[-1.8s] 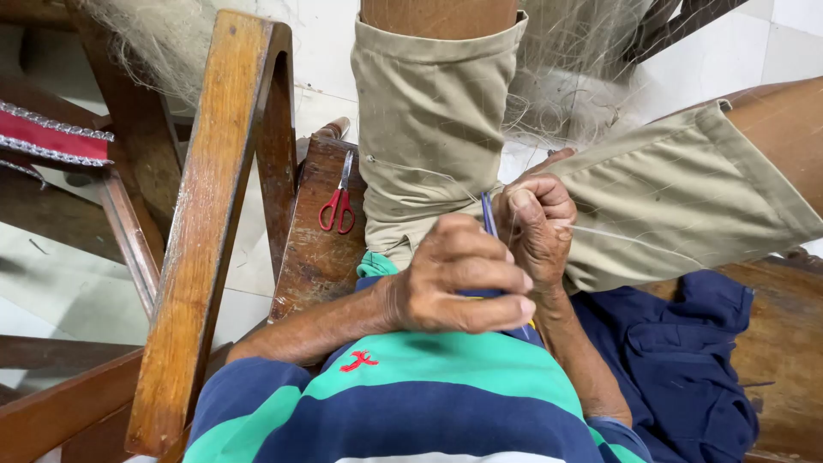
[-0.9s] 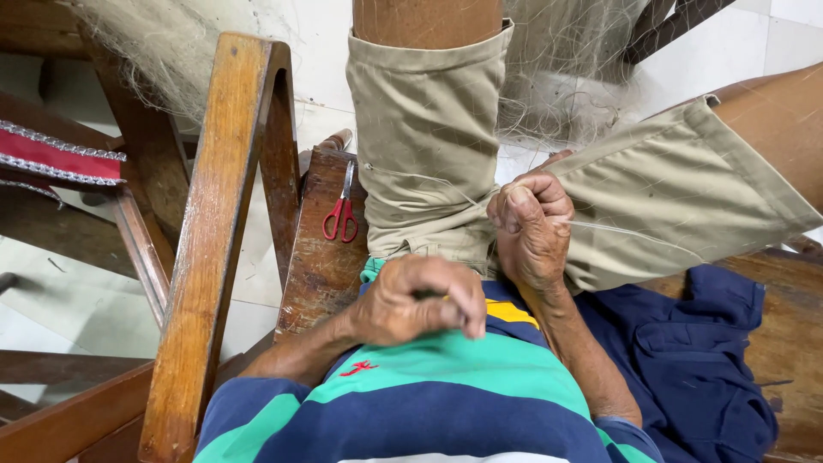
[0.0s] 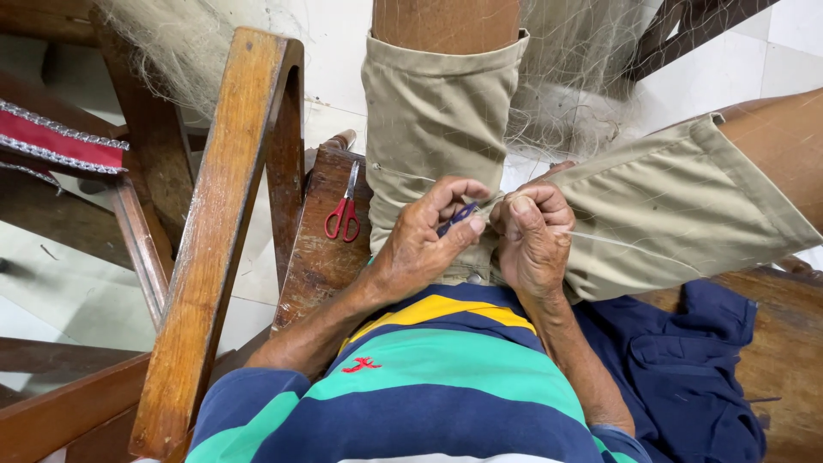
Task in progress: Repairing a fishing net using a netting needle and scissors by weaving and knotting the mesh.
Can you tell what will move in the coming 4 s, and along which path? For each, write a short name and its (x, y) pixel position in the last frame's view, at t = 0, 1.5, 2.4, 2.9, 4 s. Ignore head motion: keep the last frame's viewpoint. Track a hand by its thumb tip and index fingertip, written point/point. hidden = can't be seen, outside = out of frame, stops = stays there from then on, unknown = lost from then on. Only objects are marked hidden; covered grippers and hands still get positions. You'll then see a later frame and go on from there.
blue netting needle: (458, 217) (570, 30) outside outside (477, 279)
translucent nylon fishing net: (576, 80) (655, 14) outside outside outside
left hand: (477, 220)/(483, 189) (556, 55)/outside outside outside (510, 284)/(546, 254)
right hand: (518, 200)/(513, 201) (637, 91)/(632, 98) outside outside (562, 73)/(558, 77)

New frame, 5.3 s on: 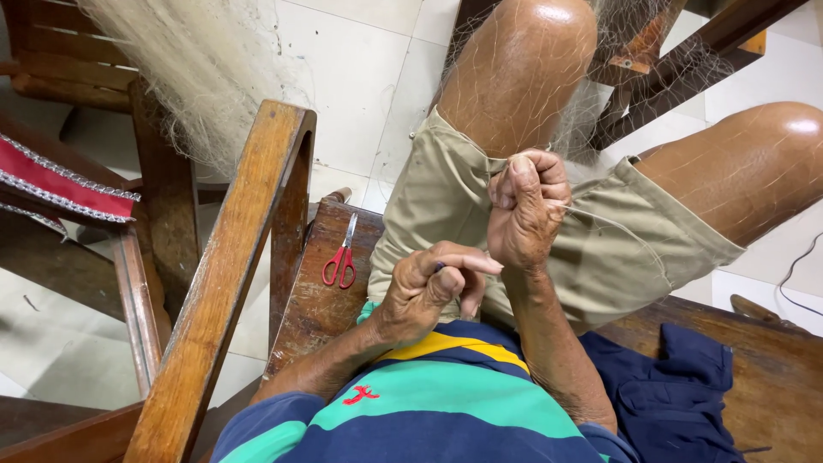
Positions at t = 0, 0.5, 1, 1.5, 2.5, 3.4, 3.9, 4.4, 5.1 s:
blue netting needle: (438, 268) (390, 238) (397, 239) (412, 243) (441, 248) (457, 288) (506, 310) (561, 327) (553, 316)
translucent nylon fishing net: (594, 84) (595, 84) (594, 86) (598, 83) (619, 92) (574, 102) (574, 102) (574, 102) (564, 92)
left hand: (458, 273)/(498, 265) (396, 237)/(443, 221) (372, 211)/(415, 191) (388, 212)/(433, 199) (452, 256)/(469, 250) (470, 300)/(493, 286) (505, 318)/(536, 297) (483, 226)/(488, 197) (492, 140)/(525, 139)
right hand: (518, 158)/(515, 160) (521, 162)/(518, 164) (519, 164)/(516, 166) (518, 164)/(515, 166) (539, 170)/(538, 167) (542, 288)/(526, 270) (498, 317)/(490, 290) (554, 333)/(544, 314) (549, 320)/(537, 309)

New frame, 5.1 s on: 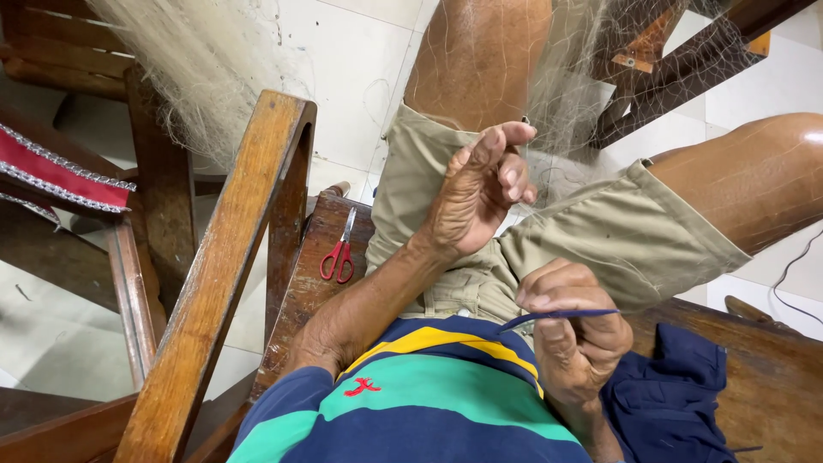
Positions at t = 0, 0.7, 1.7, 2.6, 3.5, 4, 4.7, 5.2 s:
blue netting needle: (556, 315) (529, 297) (536, 135) (534, 154) (497, 167) (455, 279) (477, 283) (475, 271)
translucent nylon fishing net: (572, 87) (570, 84) (546, 56) (550, 61) (555, 63) (564, 76) (573, 82) (586, 88)
left hand: (496, 135)/(529, 135) (522, 150)/(526, 150) (502, 162)/(505, 161) (499, 162)/(504, 161) (501, 159)/(505, 164) (507, 172)/(508, 169) (470, 160)/(510, 160) (447, 181)/(474, 199)
right hand: (551, 319)/(540, 308) (525, 301)/(513, 289) (576, 85)/(559, 119) (551, 138)/(541, 144) (497, 168)/(495, 155) (443, 282)/(424, 291) (470, 287)/(466, 280) (474, 282)/(465, 276)

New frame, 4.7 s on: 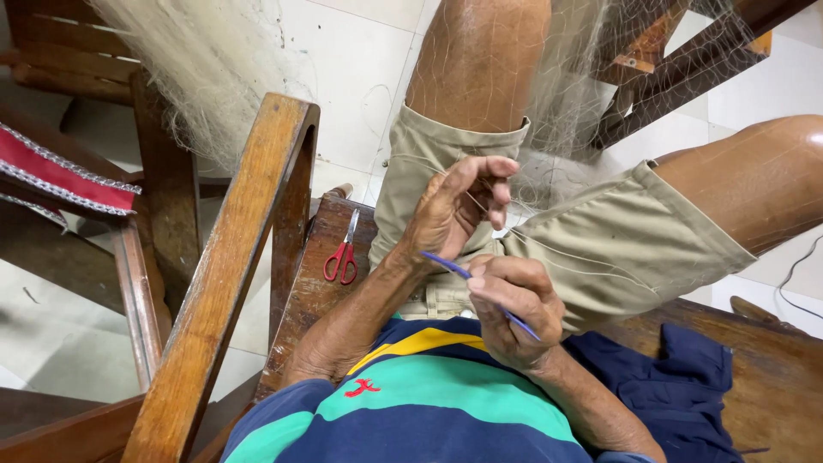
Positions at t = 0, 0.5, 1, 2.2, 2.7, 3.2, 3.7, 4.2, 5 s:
blue netting needle: (478, 288) (476, 276) (524, 256) (492, 160) (496, 173) (474, 171) (465, 169) (456, 171) (464, 207)
left hand: (471, 165)/(511, 164) (447, 186)/(475, 204) (531, 293)/(549, 199) (503, 153)/(513, 131) (500, 153)/(496, 144) (484, 154)/(484, 153) (480, 155)/(479, 154) (475, 156)/(474, 159) (482, 185)/(483, 188)
right hand: (472, 292)/(467, 284) (476, 287)/(466, 281) (499, 244)/(509, 234) (581, 150)/(601, 158) (582, 145)/(596, 154) (583, 147)/(595, 158) (584, 148)/(597, 158) (583, 149)/(598, 160) (516, 162)/(531, 141)

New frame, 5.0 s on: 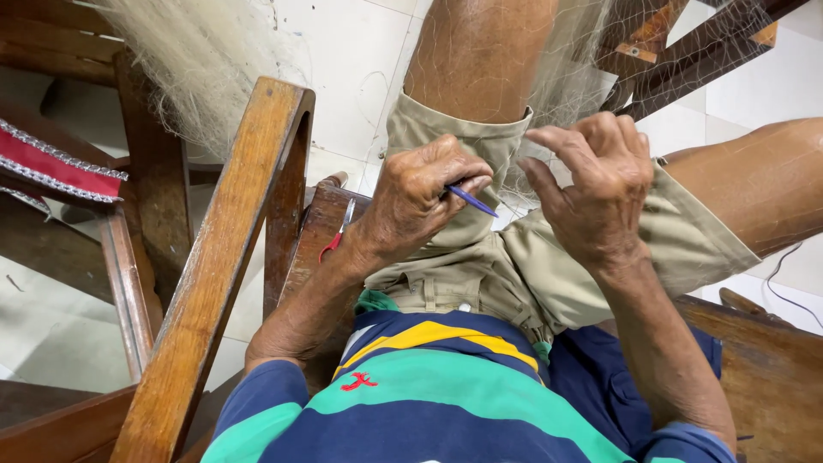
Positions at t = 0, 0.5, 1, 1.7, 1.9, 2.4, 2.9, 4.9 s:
blue netting needle: (468, 198) (474, 214) (474, 215) (470, 215) (465, 212) (444, 204) (437, 202) (415, 154)
translucent nylon fishing net: (579, 67) (576, 61) (578, 59) (577, 57) (577, 56) (576, 55) (572, 59) (633, 91)
left hand: (487, 175)/(488, 178) (488, 187)/(493, 194) (492, 191)/(497, 192) (485, 188)/(492, 190) (483, 186)/(489, 187) (464, 180)/(472, 180) (459, 175)/(460, 184) (454, 142)/(482, 133)
right hand: (520, 151)/(537, 129) (515, 131)/(524, 137) (506, 126)/(510, 143) (507, 133)/(514, 150) (517, 133)/(508, 151) (518, 144)/(523, 150) (523, 139)/(531, 147) unknown

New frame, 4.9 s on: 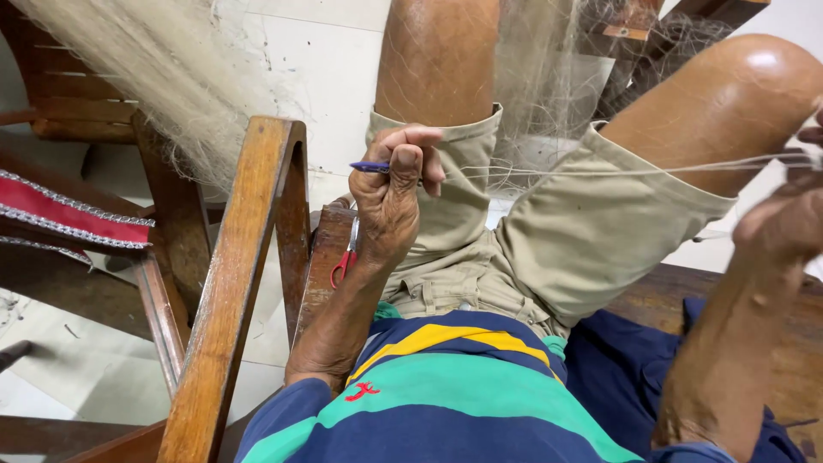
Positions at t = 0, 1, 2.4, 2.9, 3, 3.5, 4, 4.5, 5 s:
blue netting needle: (375, 167) (432, 194) (384, 209) (388, 204) (388, 206) (425, 193) (445, 201) (450, 215) (454, 206)
translucent nylon fishing net: (547, 80) (548, 97) (522, 111) (496, 123) (497, 123) (516, 122) (520, 124) stops
left hand: (407, 152)/(439, 139) (452, 196)/(464, 197) (407, 205)/(428, 193) (400, 201)/(416, 191) (401, 203)/(419, 193) (426, 205)/(442, 205) (440, 215)/(443, 198) (444, 226)/(448, 222) (448, 217)/(452, 217)

